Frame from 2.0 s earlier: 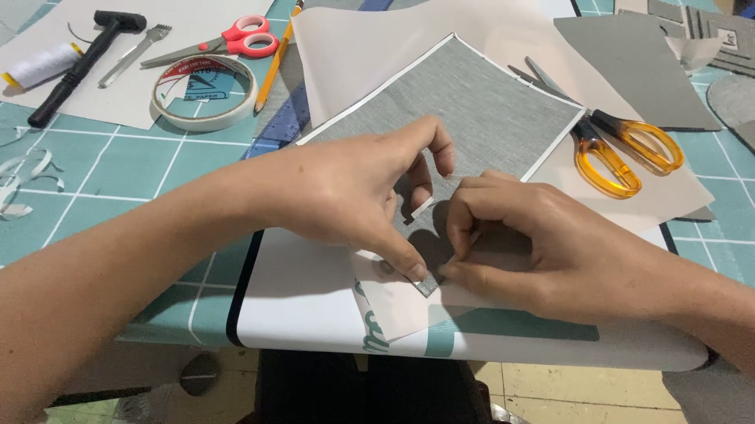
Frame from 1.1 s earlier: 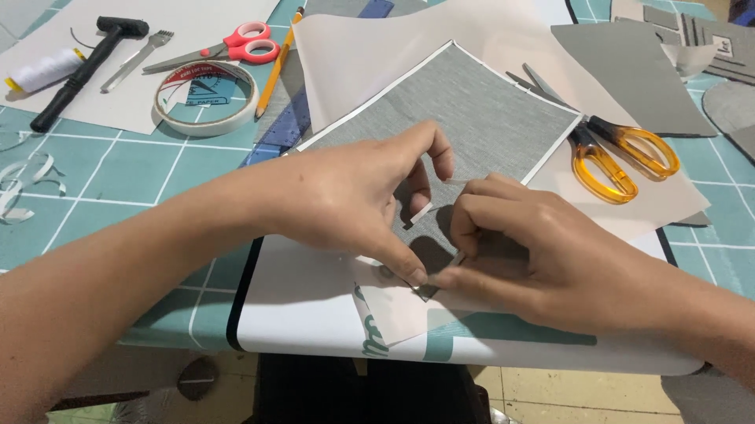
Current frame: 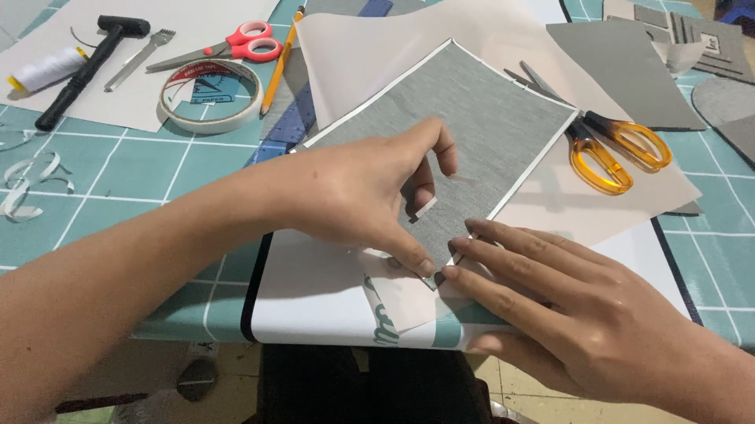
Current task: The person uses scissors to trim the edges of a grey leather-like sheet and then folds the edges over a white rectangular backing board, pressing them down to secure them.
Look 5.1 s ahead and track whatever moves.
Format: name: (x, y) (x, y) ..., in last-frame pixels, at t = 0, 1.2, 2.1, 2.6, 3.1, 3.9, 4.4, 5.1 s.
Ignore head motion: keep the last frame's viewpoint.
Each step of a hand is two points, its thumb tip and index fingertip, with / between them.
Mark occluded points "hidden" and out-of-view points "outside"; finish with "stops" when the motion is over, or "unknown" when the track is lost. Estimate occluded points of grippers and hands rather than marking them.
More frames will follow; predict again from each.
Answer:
right hand: (475, 346)/(448, 274) (452, 352)/(448, 271) (477, 355)/(452, 267) (462, 365)/(452, 274) (464, 275)/(454, 297) (465, 267)/(448, 294) (471, 266)/(463, 288) (461, 271)/(462, 293)

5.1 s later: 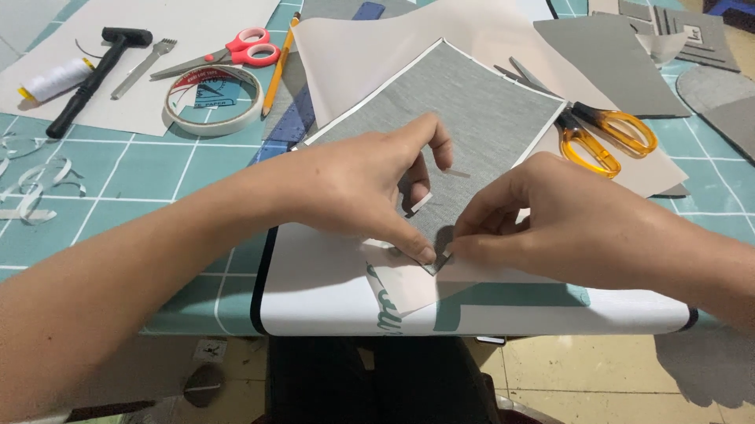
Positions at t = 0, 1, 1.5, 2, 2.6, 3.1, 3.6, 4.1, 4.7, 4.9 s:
right hand: (457, 252)/(459, 273) (429, 257)/(459, 289) (444, 262)/(461, 287) (478, 242)/(472, 268) (446, 256)/(469, 265) (445, 263)/(458, 269) (462, 251)/(455, 268) (455, 254)/(448, 266) (461, 254)/(450, 270) (468, 243)/(456, 264)

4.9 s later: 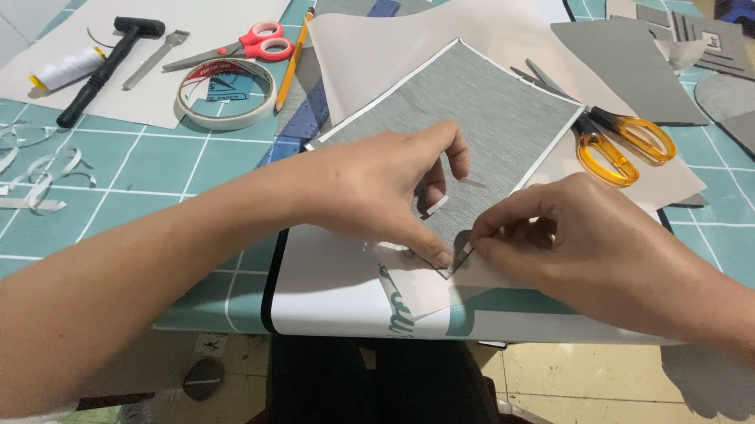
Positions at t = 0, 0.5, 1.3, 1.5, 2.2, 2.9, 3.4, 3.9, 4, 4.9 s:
left hand: (446, 267)/(455, 185) (448, 270)/(457, 184) (449, 267)/(458, 183) (448, 264)/(459, 183) (432, 271)/(474, 245) (470, 272)/(480, 266) (471, 274)/(483, 265) (452, 287)/(472, 265) (451, 290)/(474, 268) (461, 262)/(466, 250)
right hand: (485, 246)/(472, 267) (483, 260)/(453, 257) (468, 264)/(456, 254) (469, 262)/(455, 257) (514, 268)/(473, 246) (508, 262)/(495, 261) (510, 261)/(502, 263) (515, 262)/(494, 263) (513, 261)/(496, 263) (510, 254)/(486, 257)

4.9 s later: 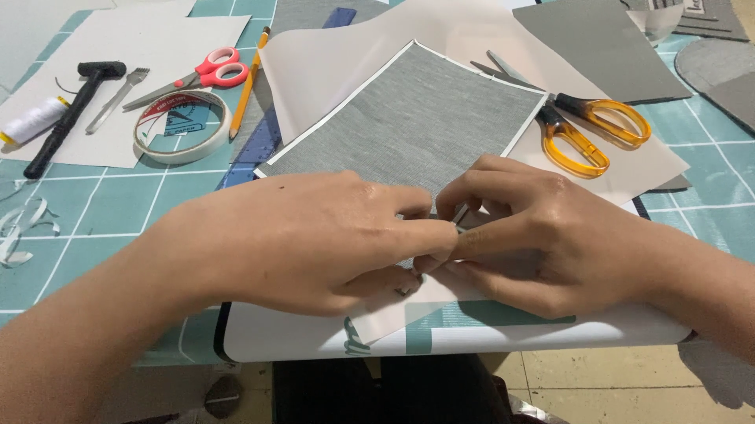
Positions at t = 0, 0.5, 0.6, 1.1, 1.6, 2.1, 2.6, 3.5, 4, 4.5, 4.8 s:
left hand: (408, 280)/(416, 266) (408, 280)/(413, 266) (411, 279)/(407, 269) (408, 288)/(410, 267) (395, 266)/(414, 268) (398, 268)/(421, 245) (408, 280)/(407, 239) (408, 273)/(398, 221) (407, 262)/(390, 210) (404, 270)/(384, 207) (407, 269)/(392, 193)
right hand: (449, 270)/(432, 273) (449, 271)/(420, 269) (445, 272)/(423, 269) (447, 272)/(423, 268) (446, 269)/(427, 271) (454, 269)/(415, 264) (452, 271)/(418, 261) (448, 267)/(417, 266) stops

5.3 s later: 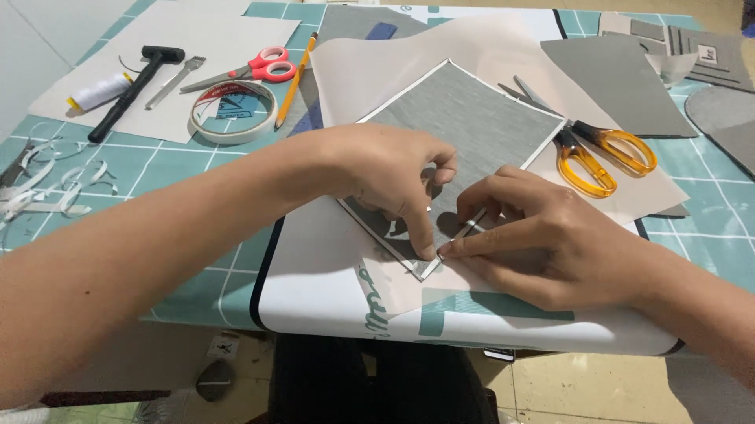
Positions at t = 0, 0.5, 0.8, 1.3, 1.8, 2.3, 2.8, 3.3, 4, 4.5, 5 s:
grey leather-like sheet with white edges: (438, 159) (438, 159) (438, 159) (442, 160) (443, 172) (453, 177) (461, 153) (476, 157) stops
left hand: (431, 261)/(433, 190) (424, 213)/(419, 181) (423, 214)/(422, 184) (422, 190)/(407, 165) (364, 136)/(380, 116) (344, 221)/(360, 219) (416, 170)/(403, 165) (416, 242)/(405, 244) (402, 239)/(404, 242) (404, 231)/(406, 234) (402, 206)/(417, 202)
right hand: (468, 265)/(437, 258) (468, 292)/(429, 273) (467, 295)/(425, 271) (470, 292)/(431, 273) (488, 267)/(497, 294) (475, 226)/(449, 188) (483, 295)/(466, 191) (465, 281)/(449, 252) (459, 260)/(450, 245) (431, 247)/(419, 238) (433, 246)/(403, 231)

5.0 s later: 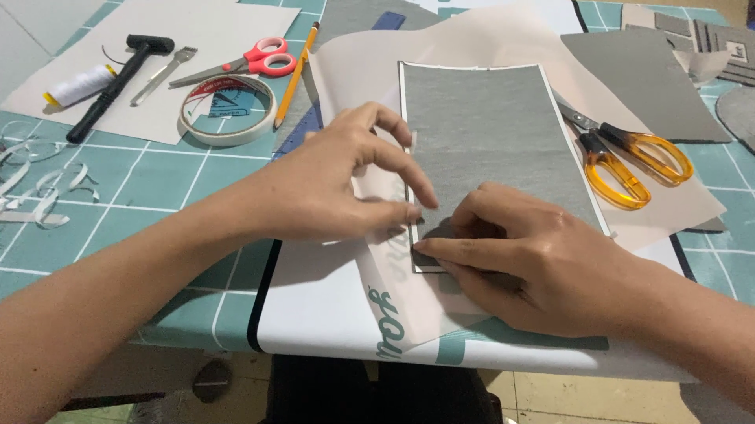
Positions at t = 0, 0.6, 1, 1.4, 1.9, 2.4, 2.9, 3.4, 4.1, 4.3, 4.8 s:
left hand: (414, 217)/(431, 211) (424, 224)/(427, 199) (425, 224)/(425, 199) (425, 222)/(423, 199) (424, 223)/(419, 199) (420, 222)/(418, 197) (414, 218)/(419, 196) (410, 219)/(418, 195) (427, 250)/(425, 204) (420, 251)/(421, 215) (419, 239)/(423, 207)
right hand: (451, 263)/(417, 247) (451, 269)/(414, 250) (446, 267)/(410, 247) (440, 281)/(407, 258) (431, 250)/(411, 244) (423, 252)/(402, 240) (430, 248)/(411, 246) (429, 238)/(416, 247) (439, 217)/(434, 226) (456, 242)/(428, 252) (436, 271)/(412, 275)

